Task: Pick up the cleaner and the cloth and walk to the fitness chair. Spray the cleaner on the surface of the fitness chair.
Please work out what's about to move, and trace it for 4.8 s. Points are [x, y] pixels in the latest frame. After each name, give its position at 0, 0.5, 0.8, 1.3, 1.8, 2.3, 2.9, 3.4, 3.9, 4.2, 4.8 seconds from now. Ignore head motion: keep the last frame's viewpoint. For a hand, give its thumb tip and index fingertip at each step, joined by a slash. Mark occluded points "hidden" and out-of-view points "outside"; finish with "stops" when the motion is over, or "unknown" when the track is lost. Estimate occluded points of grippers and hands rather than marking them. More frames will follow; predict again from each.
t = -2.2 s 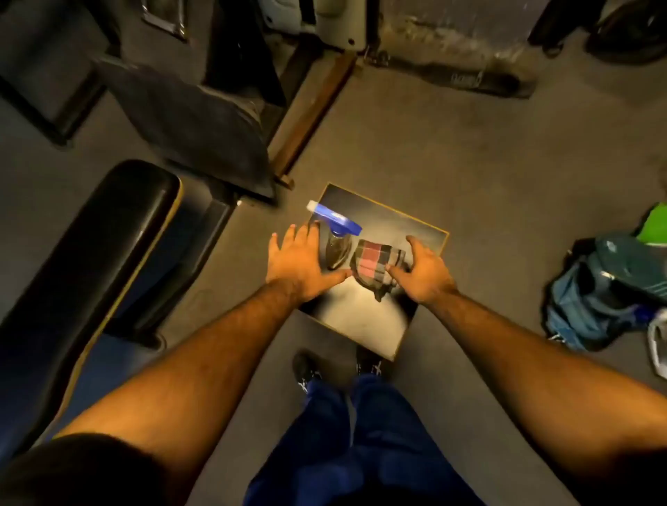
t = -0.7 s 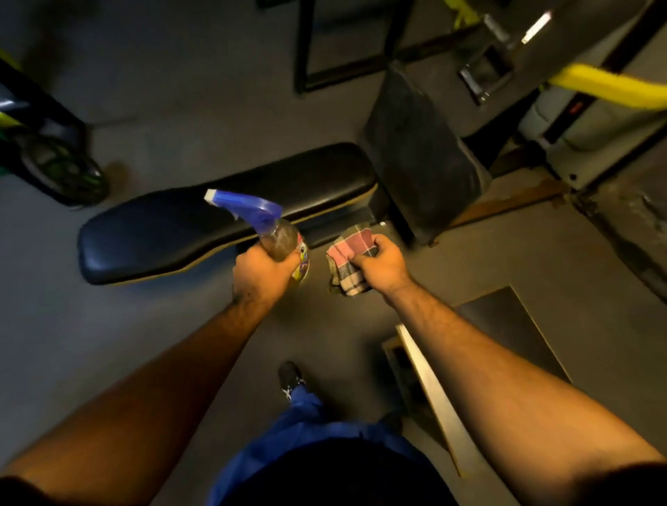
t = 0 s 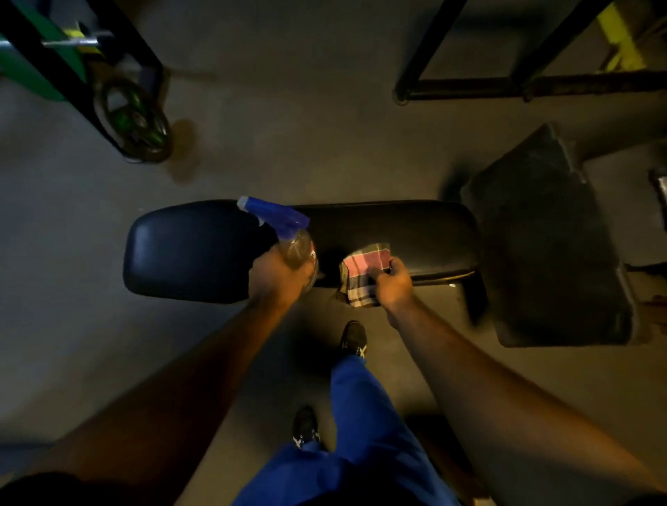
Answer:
spray cleaner bottle with blue nozzle: [294, 240] [312, 208] [314, 217] [314, 218] [305, 213] [254, 214] [194, 239] [189, 241] [217, 241] [232, 243] [286, 251]
pink plaid cloth: [364, 274] [351, 236] [350, 240] [353, 228] [360, 232] stops
left hand: [309, 257]/[299, 257] [317, 206]/[314, 218] [321, 213]/[311, 221] [317, 222]/[301, 229] [287, 233]/[284, 230] [216, 233]/[206, 226] [164, 240]/[144, 235] [164, 243]/[147, 238] [209, 244]/[190, 235] [213, 245]/[197, 235] [259, 247]/[244, 232]
right hand: [371, 271]/[372, 262] [351, 220]/[352, 217] [350, 222]/[355, 223] [334, 234]/[336, 213] [289, 205]/[292, 201] [225, 200]/[223, 195] [144, 223]/[154, 221] [140, 227]/[149, 224] [177, 218]/[182, 216] [192, 219]/[199, 216] [254, 215]/[264, 212]

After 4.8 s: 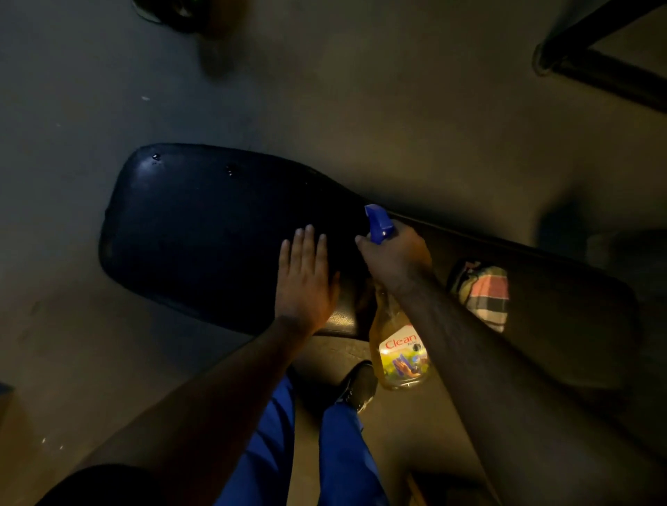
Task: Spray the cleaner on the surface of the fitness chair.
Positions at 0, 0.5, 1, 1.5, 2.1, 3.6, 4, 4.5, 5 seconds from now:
spray cleaner bottle with blue nozzle: [392, 313] [440, 362] [416, 426] [336, 423] [299, 374] [206, 353] [245, 382] [540, 433] [665, 331]
left hand: [337, 274]/[319, 238] [359, 278]/[340, 242] [360, 280]/[341, 243] [307, 288]/[289, 253] [234, 260]/[213, 223] [127, 286]/[98, 257] [179, 309]/[163, 270] [506, 372]/[491, 323] [649, 361]/[626, 329]
right hand: [358, 232]/[371, 227] [427, 285]/[436, 284] [406, 346]/[411, 347] [330, 347]/[336, 354] [277, 301]/[285, 306] [132, 288]/[136, 291] [183, 324]/[180, 323] [561, 383]/[587, 389] outside

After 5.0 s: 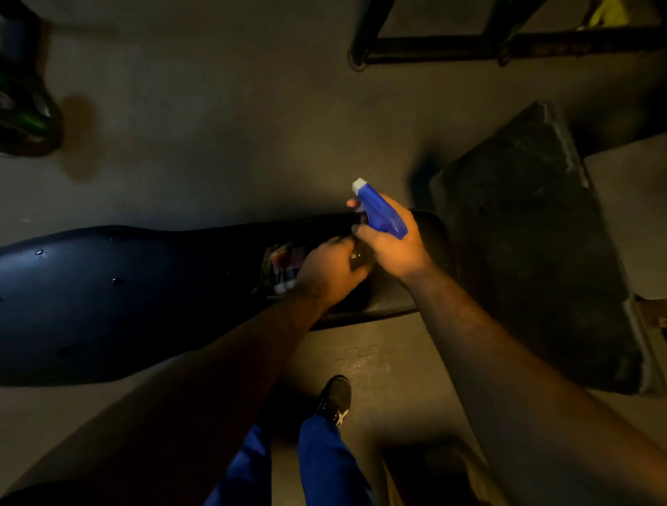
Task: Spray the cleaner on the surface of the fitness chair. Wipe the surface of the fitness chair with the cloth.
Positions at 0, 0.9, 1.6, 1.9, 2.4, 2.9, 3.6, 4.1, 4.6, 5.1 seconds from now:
spray cleaner bottle with blue nozzle: [369, 240] [388, 260] stops
pink plaid cloth: [283, 268] [283, 268] [285, 268] [287, 267] [255, 262] [265, 246] [271, 259] [246, 319] [254, 290] [247, 265]
left hand: [369, 267]/[356, 250] [354, 288]/[338, 265] [254, 286]/[243, 266] [237, 279]/[223, 259] [195, 268]/[188, 249] [183, 287]/[179, 263] [188, 292]/[180, 269] [187, 292]/[178, 268] [181, 292]/[182, 272] [157, 284]/[153, 261]
right hand: [357, 231]/[352, 206] [376, 297]/[396, 255] [275, 279]/[281, 263] [270, 267]/[276, 242] [228, 264]/[235, 244] [237, 248]/[247, 230] [243, 259]/[262, 242] [220, 328]/[224, 303] [218, 295]/[236, 274] [220, 264]/[231, 237]

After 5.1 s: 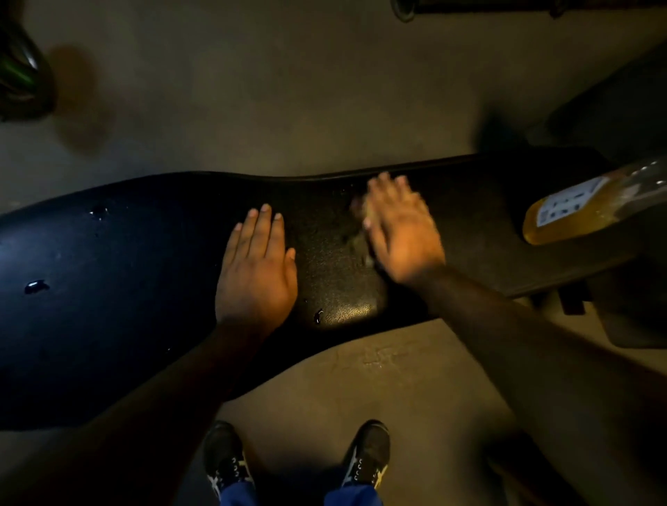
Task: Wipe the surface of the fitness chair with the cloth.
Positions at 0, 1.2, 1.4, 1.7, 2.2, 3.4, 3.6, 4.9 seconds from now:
pink plaid cloth: [379, 225] [355, 270] [292, 328] [278, 328] [283, 243] [231, 284] [289, 275] [205, 240]
left hand: [287, 250]/[272, 217] [241, 287]/[245, 258] [229, 304]/[222, 268] [178, 291]/[160, 255] [182, 293]/[163, 257] [173, 296]/[162, 259] [169, 295]/[164, 259] [50, 301]/[38, 258]
right hand: [372, 216]/[378, 180] [349, 271]/[355, 237] [285, 347]/[277, 303] [268, 339]/[270, 294] [261, 241]/[282, 206] [213, 296]/[226, 250] [276, 278]/[296, 241] [189, 240]/[220, 200]

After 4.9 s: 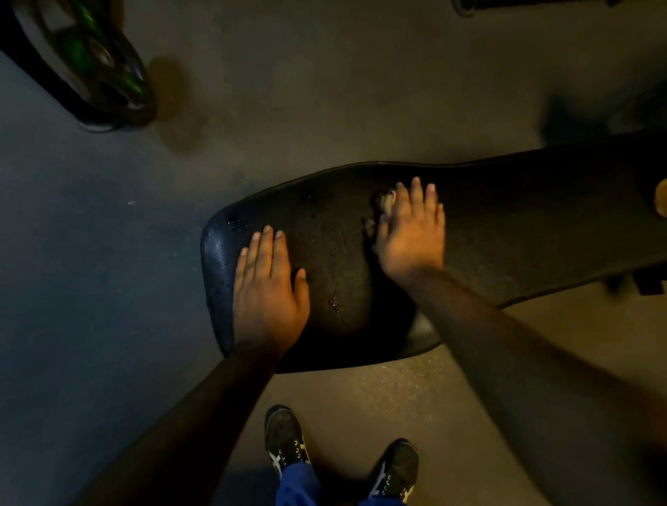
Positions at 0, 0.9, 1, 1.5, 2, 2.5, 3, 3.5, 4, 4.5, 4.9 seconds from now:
pink plaid cloth: [394, 219] [350, 195] [314, 245] [381, 287] [286, 306] [267, 227] [242, 212] [243, 255] [254, 369] [289, 277] [271, 250]
left hand: [298, 269]/[279, 235] [286, 272]/[269, 240] [284, 270]/[270, 237] [258, 294]/[246, 256] [249, 304]/[223, 272] [245, 305]/[223, 275] [238, 305]/[211, 279] [234, 338]/[206, 313] [198, 388]/[167, 359] [227, 349]/[205, 320] [273, 317]/[241, 289]
right hand: [386, 219]/[405, 185] [341, 199]/[350, 170] [306, 258]/[298, 223] [372, 291]/[383, 254] [276, 323]/[275, 276] [251, 229]/[255, 196] [230, 217]/[225, 193] [234, 267]/[210, 248] [248, 401]/[221, 385] [278, 286]/[272, 253] [269, 267]/[247, 233]

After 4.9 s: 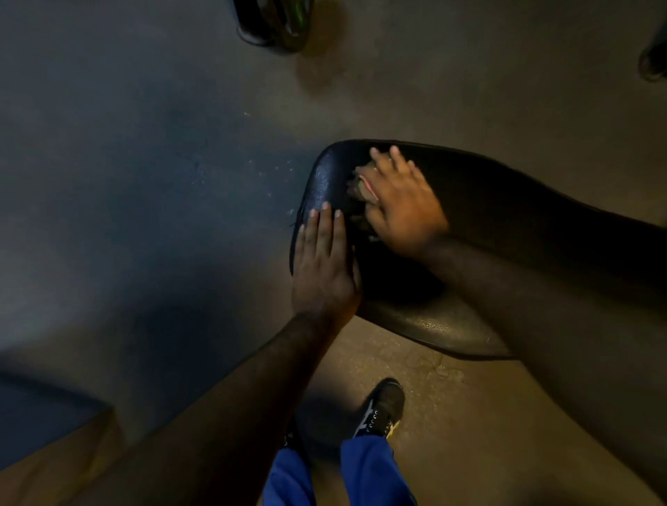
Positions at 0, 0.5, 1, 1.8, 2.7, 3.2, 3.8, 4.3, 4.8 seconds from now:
pink plaid cloth: [375, 195] [425, 185] [459, 247] [485, 258] [544, 266] [638, 279] [611, 319] [592, 354] outside
left hand: [355, 250]/[337, 213] [374, 254]/[354, 210] [391, 262]/[390, 228] [453, 236]/[451, 203] [497, 253]/[500, 218] [540, 292]/[532, 261] [544, 291]/[539, 262] [586, 292]/[585, 262] [631, 304]/[628, 270]
right hand: [367, 208]/[361, 170] [415, 187]/[426, 155] [451, 255]/[461, 215] [482, 268]/[487, 228] [535, 273]/[537, 233] [635, 281]/[654, 257] [598, 325]/[611, 290] [568, 372]/[579, 323] outside

